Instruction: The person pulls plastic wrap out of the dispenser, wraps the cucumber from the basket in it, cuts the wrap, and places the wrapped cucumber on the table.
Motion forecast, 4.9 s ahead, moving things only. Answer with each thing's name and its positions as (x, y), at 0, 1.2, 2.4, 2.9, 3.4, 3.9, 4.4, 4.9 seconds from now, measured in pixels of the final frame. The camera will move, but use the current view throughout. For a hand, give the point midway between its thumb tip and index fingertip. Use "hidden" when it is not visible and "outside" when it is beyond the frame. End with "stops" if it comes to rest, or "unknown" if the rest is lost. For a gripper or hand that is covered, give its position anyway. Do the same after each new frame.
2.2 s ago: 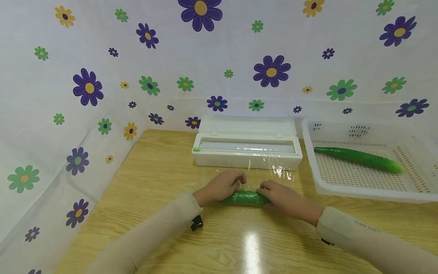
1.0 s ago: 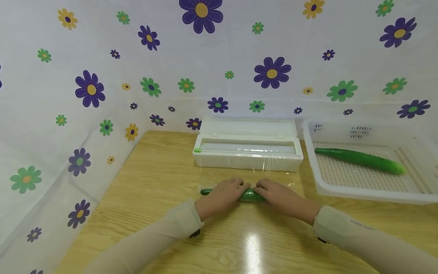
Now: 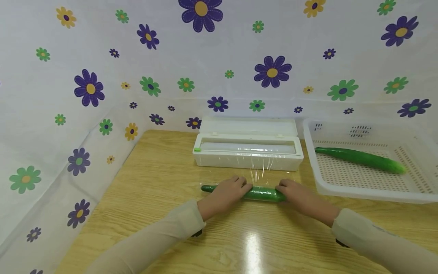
right hand: (268, 193) (276, 190) (274, 183) (269, 189) (269, 184) (256, 189) stops

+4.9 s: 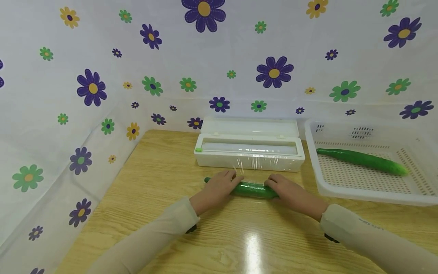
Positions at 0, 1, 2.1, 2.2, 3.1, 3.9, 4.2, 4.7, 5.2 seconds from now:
left hand: (231, 182) (226, 179) (204, 179) (204, 181) (209, 174) (210, 173) (221, 184) (219, 181) (220, 179)

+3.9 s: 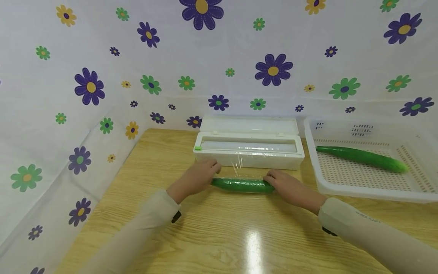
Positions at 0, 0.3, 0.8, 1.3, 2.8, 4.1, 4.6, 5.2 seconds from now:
green cucumber: (248, 185) (249, 185) (249, 184) (249, 184) (249, 181) (249, 175) stops
left hand: (210, 171) (220, 183) (218, 179) (219, 178) (233, 177) (232, 168) stops
right hand: (259, 182) (259, 182) (259, 180) (257, 181) (256, 180) (258, 170) stops

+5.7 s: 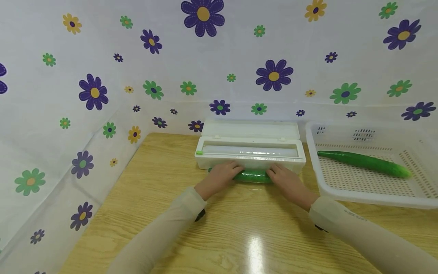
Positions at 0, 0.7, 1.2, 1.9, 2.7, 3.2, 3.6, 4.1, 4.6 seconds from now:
left hand: (232, 170) (215, 169) (213, 174) (214, 173) (211, 172) (200, 176) (197, 182) (207, 173) (207, 170)

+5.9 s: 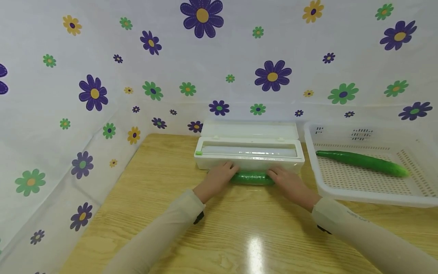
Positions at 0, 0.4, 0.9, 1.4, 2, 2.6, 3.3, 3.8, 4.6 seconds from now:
clear plastic wrap sheet: (249, 166) (248, 165) (246, 165) (246, 165) (246, 165) (246, 166) (245, 166) (243, 166) (229, 167)
left hand: (227, 171) (227, 171) (228, 170) (228, 170) (228, 170) (228, 171) (228, 171) (225, 172) (196, 153)
right hand: (262, 174) (269, 172) (276, 177) (275, 177) (277, 175) (275, 175) (272, 175) (268, 174) (207, 151)

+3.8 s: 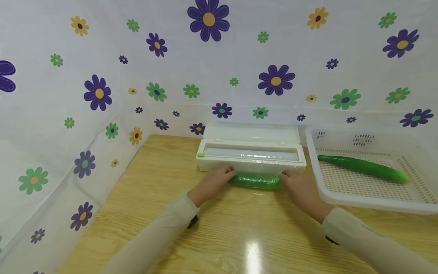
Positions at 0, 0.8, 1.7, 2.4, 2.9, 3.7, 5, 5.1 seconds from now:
clear plastic wrap sheet: (250, 168) (238, 169) stops
small green slide cutter: (201, 155) (201, 155) (201, 155) (217, 157) (223, 158) (247, 158) hidden hidden
left hand: (226, 174) (198, 155) (200, 155) (201, 158) (206, 152) (209, 155) stops
right hand: (270, 177) (209, 153) (192, 156) (209, 155) (214, 156) (237, 157) unknown

